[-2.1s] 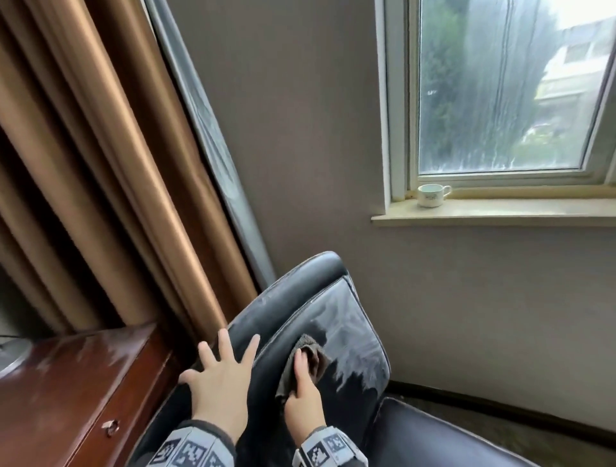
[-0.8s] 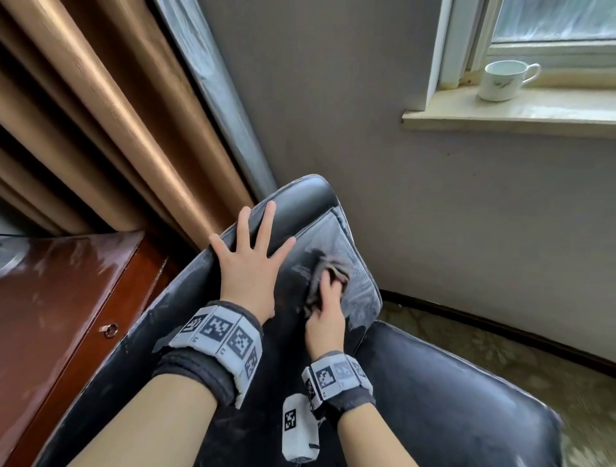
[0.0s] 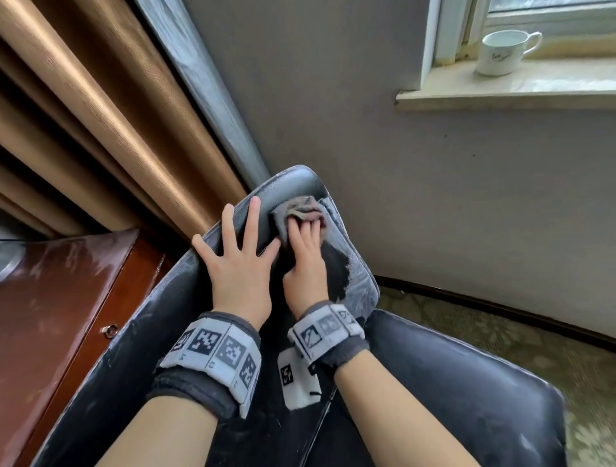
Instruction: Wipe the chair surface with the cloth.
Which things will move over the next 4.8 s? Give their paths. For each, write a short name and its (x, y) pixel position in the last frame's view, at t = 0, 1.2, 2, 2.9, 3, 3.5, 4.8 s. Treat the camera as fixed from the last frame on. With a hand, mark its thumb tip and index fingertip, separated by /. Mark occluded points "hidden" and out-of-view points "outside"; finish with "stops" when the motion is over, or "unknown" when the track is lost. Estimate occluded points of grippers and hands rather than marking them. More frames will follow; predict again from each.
gray-brown cleaning cloth: (300, 215) (318, 251) (347, 302) (362, 294) (363, 293) (374, 292) (337, 224)
left hand: (267, 290)/(284, 232) (268, 275)/(287, 222) (297, 297)/(316, 245) (300, 300)/(323, 248) (300, 302)/(323, 251) (300, 303)/(324, 249) (302, 260)/(314, 209)
right hand: (299, 268)/(291, 215) (306, 302)/(306, 245) (325, 325)/(347, 295) unknown

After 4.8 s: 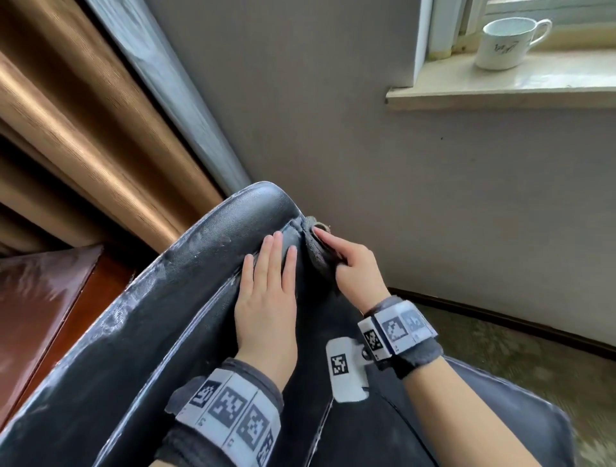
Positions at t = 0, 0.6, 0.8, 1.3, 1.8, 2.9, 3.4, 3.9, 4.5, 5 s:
gray-brown cleaning cloth: (320, 246) (313, 240) (343, 281) (350, 293) (350, 293) (15, 434) outside outside outside outside
black leather swivel chair: (294, 376) (294, 376) (294, 376) (294, 376) (294, 376) (289, 379) (295, 415) (297, 432) (284, 463) outside
left hand: (276, 294)/(289, 234) (277, 292)/(287, 235) (279, 296)/(288, 236) (278, 297)/(290, 236) (280, 296)/(292, 237) outside outside outside outside outside
right hand: (344, 271)/(313, 230) (335, 271)/(306, 231) (356, 294)/(334, 273) (361, 304)/(338, 291) (363, 308)/(337, 289) outside outside unknown

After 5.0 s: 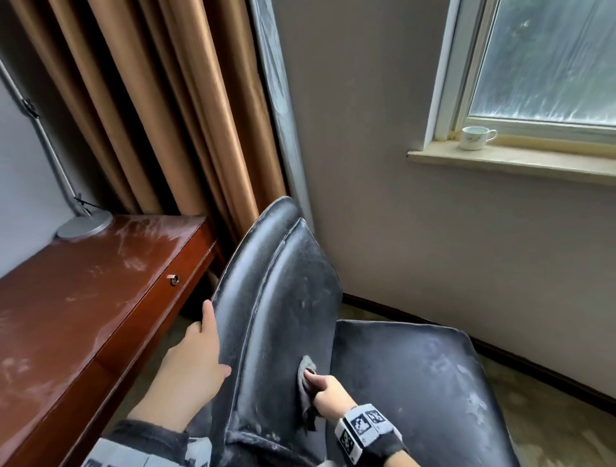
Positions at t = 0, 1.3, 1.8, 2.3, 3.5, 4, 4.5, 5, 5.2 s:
gray-brown cleaning cloth: (307, 387) (306, 343) (289, 409) outside outside outside outside outside outside
black leather swivel chair: (322, 361) (297, 353) (322, 387) (364, 465) outside outside outside outside outside
left hand: (233, 359)/(206, 290) (256, 338)/(269, 300) (216, 351)/(256, 331) (234, 437)/(270, 401) outside outside outside outside outside
right hand: (309, 395)/(297, 375) (305, 355)/(298, 325) (305, 423)/(286, 374) outside outside outside outside outside outside

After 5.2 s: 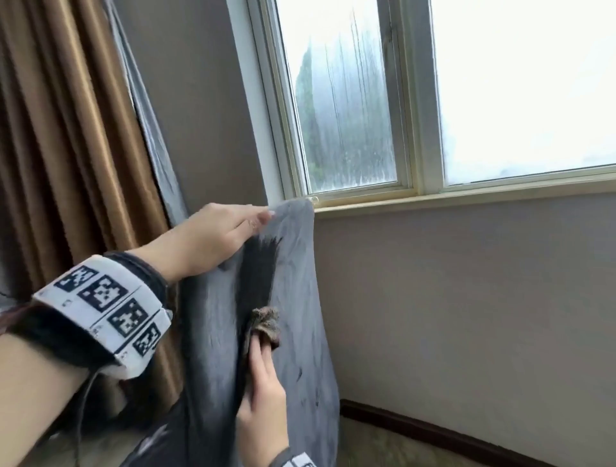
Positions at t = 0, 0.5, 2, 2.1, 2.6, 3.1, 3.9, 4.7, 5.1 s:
gray-brown cleaning cloth: (263, 327) (273, 266) (248, 250) (259, 248) (260, 256) (207, 337) (173, 380) (77, 338) (216, 283)
black leather swivel chair: (262, 347) (263, 359) (235, 371) (234, 375) (231, 386) (225, 391) (195, 421) (175, 444) (189, 386)
left hand: (273, 214)/(280, 207) (239, 280)/(239, 236) (230, 335)/(207, 258) (228, 337)/(206, 262) (213, 364)/(203, 273) (190, 413)/(177, 287) (115, 438)/(147, 305) (81, 465)/(93, 308) (107, 429)/(132, 314)
right hand: (245, 378)/(247, 341) (264, 303)/(263, 260) (250, 291)/(240, 245) (257, 287)/(248, 241) (235, 295)/(252, 247) (178, 409)/(192, 338) (192, 419)/(170, 395) (107, 394)/(83, 364) (211, 333)/(208, 298)

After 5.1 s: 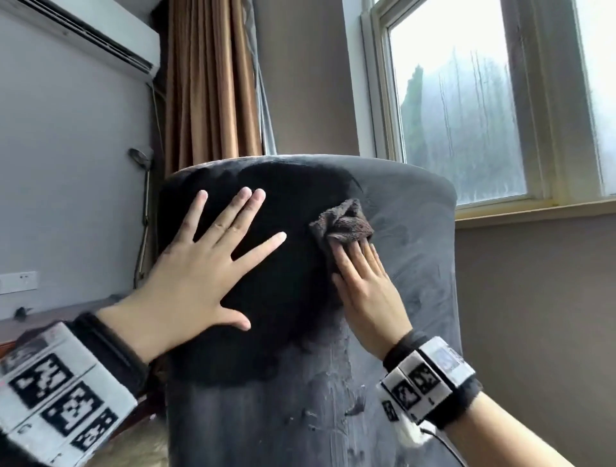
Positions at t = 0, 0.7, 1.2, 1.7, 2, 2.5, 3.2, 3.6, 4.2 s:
gray-brown cleaning cloth: (342, 225) (370, 235) (342, 247) (361, 203) (348, 187) (367, 199) (389, 211) (371, 249) (330, 288)
black leather swivel chair: (310, 318) (301, 299) (296, 304) (290, 288) (288, 285) (289, 285) (289, 287) (291, 306) (288, 298)
left hand: (236, 338)/(271, 233) (312, 347)/(295, 226) (295, 337)/(284, 218) (296, 291)/(296, 182) (300, 293)/(277, 176) (307, 292)/(282, 178) (290, 303)/(286, 188) (288, 310)/(298, 202) (305, 334)/(316, 226)
right hand: (333, 274)/(331, 243) (364, 268)/(366, 215) (324, 301)/(339, 234) (330, 211)/(362, 170) (323, 197)/(338, 158) (333, 216)/(372, 161) (360, 218)/(403, 181) (352, 260)/(364, 222) (335, 329)/(324, 283)

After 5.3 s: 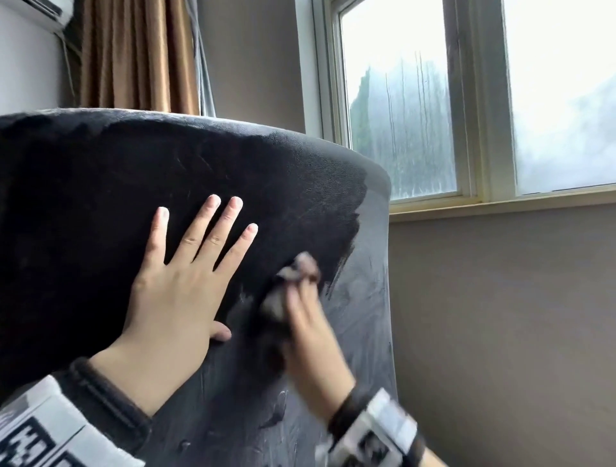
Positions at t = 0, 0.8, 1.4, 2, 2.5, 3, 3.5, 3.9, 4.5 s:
gray-brown cleaning cloth: (292, 287) (355, 273) (356, 251) (361, 165) (374, 203) (353, 254) (354, 285) (326, 288) (348, 375)
black leather swivel chair: (197, 299) (210, 291) (220, 278) (224, 273) (223, 290) stops
left hand: (244, 323)/(249, 215) (274, 312)/(276, 213) (295, 292)/(286, 198) (286, 327)/(279, 217) (293, 307)/(289, 209) (289, 316)/(293, 225) (274, 326)/(278, 236) (294, 308)/(296, 232) (296, 309)/(294, 235)
right hand: (295, 325)/(288, 267) (351, 285)/(364, 246) (347, 259)/(361, 224) (351, 176)/(365, 143) (363, 211)/(376, 187) (347, 265)/(359, 233) (351, 294)/(361, 264) (326, 307)/(337, 264) (341, 382)/(354, 341)

